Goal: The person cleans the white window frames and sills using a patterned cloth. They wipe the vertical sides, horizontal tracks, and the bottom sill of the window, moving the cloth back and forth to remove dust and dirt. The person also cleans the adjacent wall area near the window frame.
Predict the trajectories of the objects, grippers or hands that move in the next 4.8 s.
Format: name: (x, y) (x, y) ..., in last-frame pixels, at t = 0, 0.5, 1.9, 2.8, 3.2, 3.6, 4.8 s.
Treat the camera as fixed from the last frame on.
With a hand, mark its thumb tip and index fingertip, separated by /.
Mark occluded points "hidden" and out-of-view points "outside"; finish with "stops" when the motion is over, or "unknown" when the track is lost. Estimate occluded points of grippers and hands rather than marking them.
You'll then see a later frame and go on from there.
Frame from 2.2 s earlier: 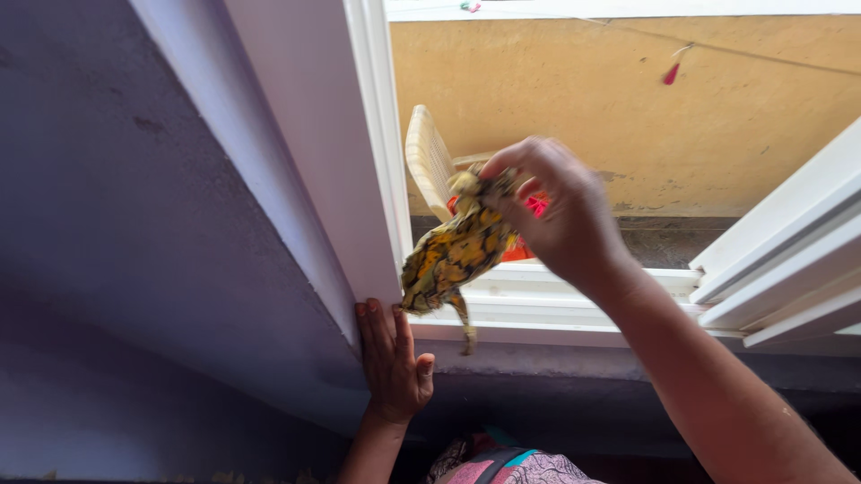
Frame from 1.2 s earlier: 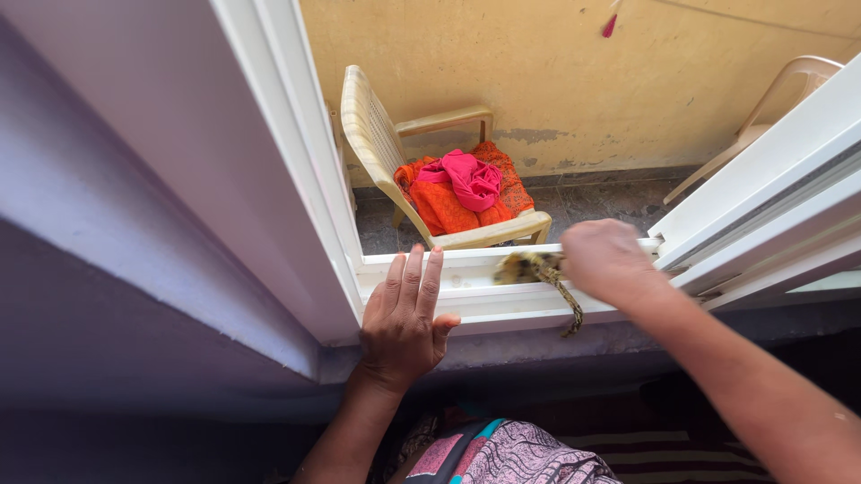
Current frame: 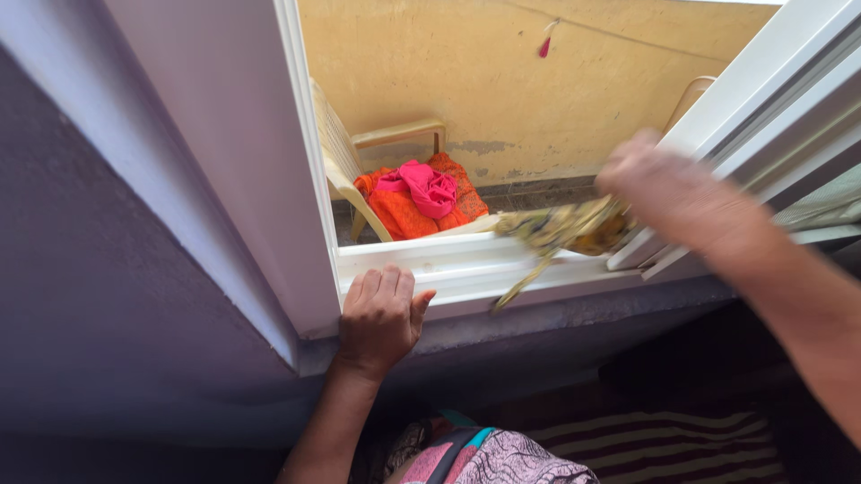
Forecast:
yellow patterned cloth: (572, 229) (584, 237) (429, 280) (725, 197) (721, 174) (621, 262) outside
left hand: (433, 290)/(406, 276) (430, 286)/(407, 272) (425, 297)/(406, 261) (745, 204)/(726, 185) (733, 227)/(771, 193) (656, 295)/(658, 283) outside
right hand: (638, 194)/(617, 192) (613, 232)/(630, 220) (466, 311)/(454, 293) (717, 292)/(745, 261) (711, 253)/(779, 208) (693, 265)/(745, 228) (860, 184)/outside

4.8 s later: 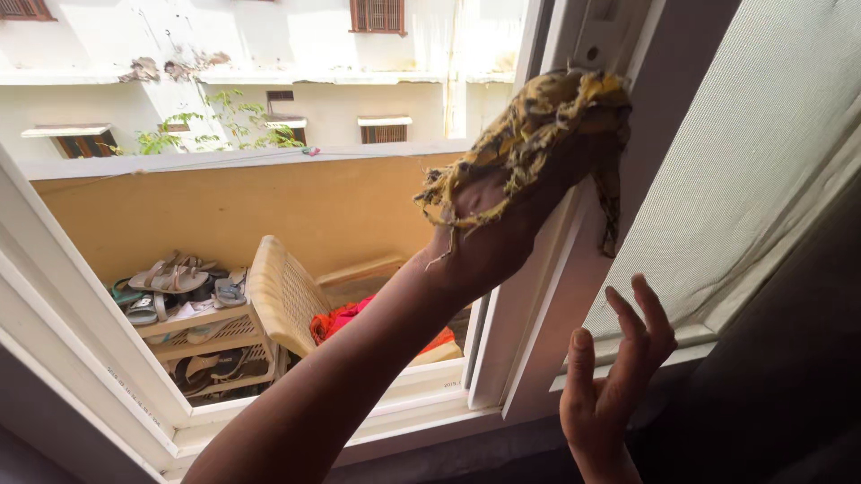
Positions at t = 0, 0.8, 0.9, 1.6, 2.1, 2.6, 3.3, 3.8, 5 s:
yellow patterned cloth: (545, 128) (451, 411) (453, 411) (404, 370) (500, 366) (567, 106) (525, 161) (536, 202) outside
left hand: (547, 176)/(596, 146) (474, 439)/(497, 419) (475, 449)/(498, 427) (373, 334)/(390, 320) (442, 345)/(461, 323) (539, 240)/(541, 130) (526, 276)/(492, 207) (507, 304)/(492, 231) (508, 311)/(486, 250)
right hand: (577, 332)/(609, 295) (506, 408)/(530, 383) (498, 415)/(520, 389) (462, 436)/(440, 420) (540, 308)/(546, 303) outside (538, 41)/outside (583, 135)/(629, 21) outside

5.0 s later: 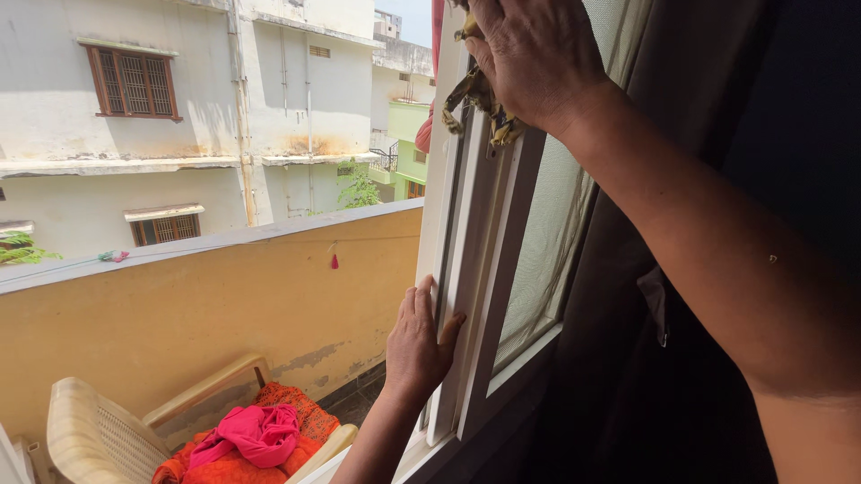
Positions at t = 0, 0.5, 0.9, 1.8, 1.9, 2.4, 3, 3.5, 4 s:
yellow patterned cloth: (479, 91) (457, 303) (458, 420) (453, 360) (452, 343) (415, 39) (429, 73) (413, 153) (465, 151)
left hand: (459, 316)/(427, 277) (383, 349)/(377, 326) (322, 378)/(325, 360) (450, 363)/(440, 369) (432, 305)/(431, 313) outside (442, 116)/(448, 81) (425, 181)/(423, 167) (480, 153)/(483, 139)
right hand: (468, 44)/outside (432, 290)/(453, 256) (444, 402)/(450, 380) (478, 344)/(453, 311) (493, 293)/(480, 252) (466, 152)/(510, 89) (468, 144)/(501, 94) (465, 138)/(498, 95) (472, 151)/(487, 94)

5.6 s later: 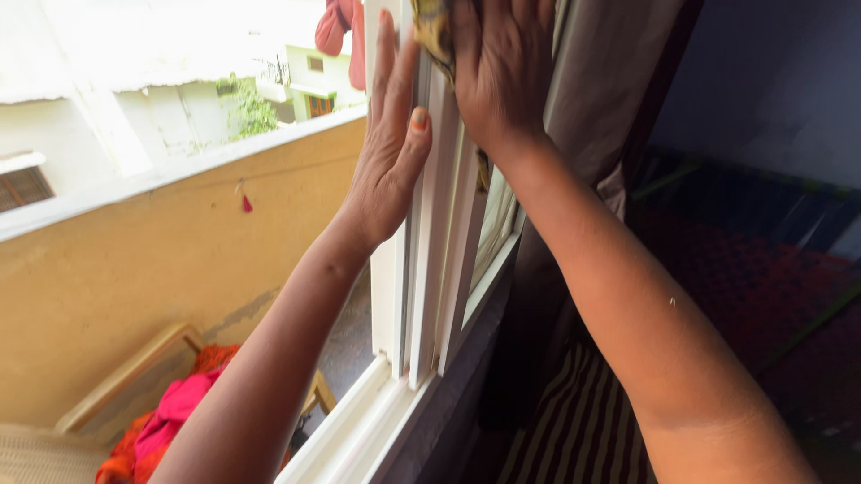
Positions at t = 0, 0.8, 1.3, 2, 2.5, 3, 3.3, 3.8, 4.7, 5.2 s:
yellow patterned cloth: (437, 34) (416, 366) (516, 152) (452, 65) (462, 325) (469, 389) (512, 302) (545, 165) (552, 29) (521, 229)
left hand: (424, 120)/(405, 40) (432, 231)/(378, 168) (421, 249)/(377, 193) (431, 250)/(389, 181) (459, 242)/(411, 177) (439, 244)/(390, 192) (453, 269)/(429, 226) (455, 297)/(459, 262) (438, 302)/(451, 275) (446, 292)/(464, 262)
right hand: (463, 33)/outside (412, 384)/(418, 362) (516, 156)/(528, 119) (442, 82)/(499, 30) (430, 350)/(477, 303) (478, 394)/(479, 363) (517, 311)/(520, 286) (539, 183)/(561, 142) (557, 45)/(554, 6) (524, 226)/(516, 215)

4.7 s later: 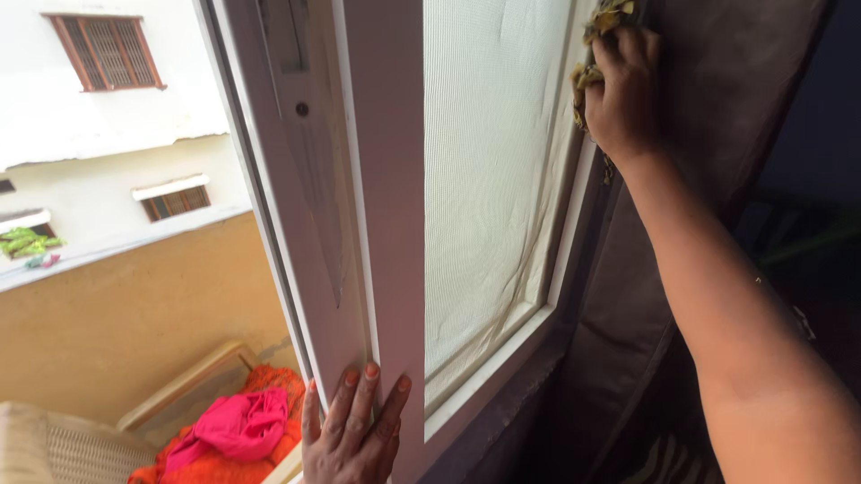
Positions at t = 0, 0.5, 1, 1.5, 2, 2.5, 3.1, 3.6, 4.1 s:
yellow patterned cloth: (595, 60) (556, 309) (493, 389) outside (424, 473) (393, 414) outside outside outside
left hand: (391, 412)/(404, 384) (392, 407)/(412, 376) (387, 414)/(412, 380) (374, 420)/(399, 383) (379, 433)/(400, 391) (314, 450)/(291, 393) (288, 362)/(318, 345) (310, 403)/(338, 389) (307, 408)/(343, 397)
right hand: (603, 81)/(594, 31) (561, 305)/(551, 291) (491, 379)/(482, 374) outside (431, 477)/(442, 419) (388, 412)/(434, 375) outside/(369, 454) outside outside

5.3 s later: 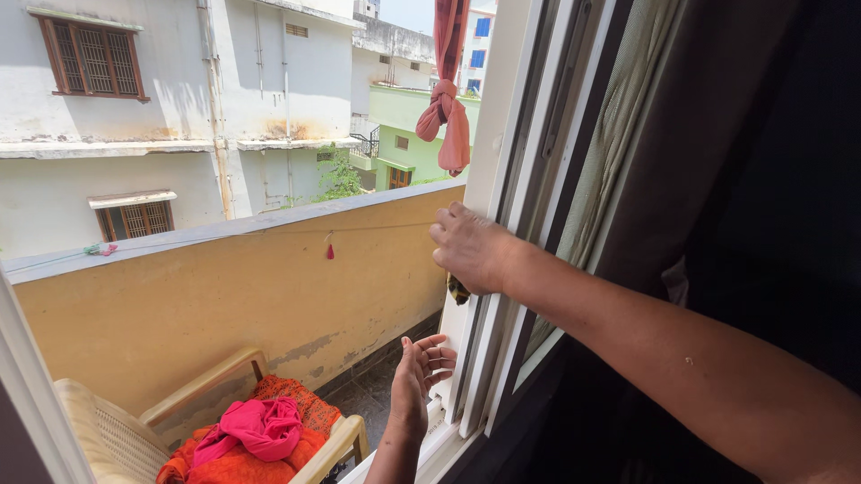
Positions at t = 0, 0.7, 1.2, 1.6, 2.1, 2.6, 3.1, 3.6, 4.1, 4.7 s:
yellow patterned cloth: (459, 285) (457, 320) (419, 421) (420, 389) (427, 362) (393, 337) (459, 312) (435, 380) (432, 417) (476, 414)
left hand: (404, 338)/(444, 339) (385, 347)/(422, 344) (357, 335)/(385, 328) (363, 317)/(375, 322) (411, 357)/(407, 334) (389, 312)/(379, 304) (460, 323)/(463, 310) (439, 421)/(437, 415) (423, 376)/(421, 362) (503, 441)/(503, 434)
right hand: (468, 269)/(467, 259) (454, 283)/(461, 279) (439, 413)/(438, 413) (437, 365)/(419, 357) (445, 324)/(448, 303) (515, 295)/(561, 245) (525, 313)/(566, 271) (523, 328)/(558, 286) (527, 329)/(557, 289) (534, 327)/(560, 286)

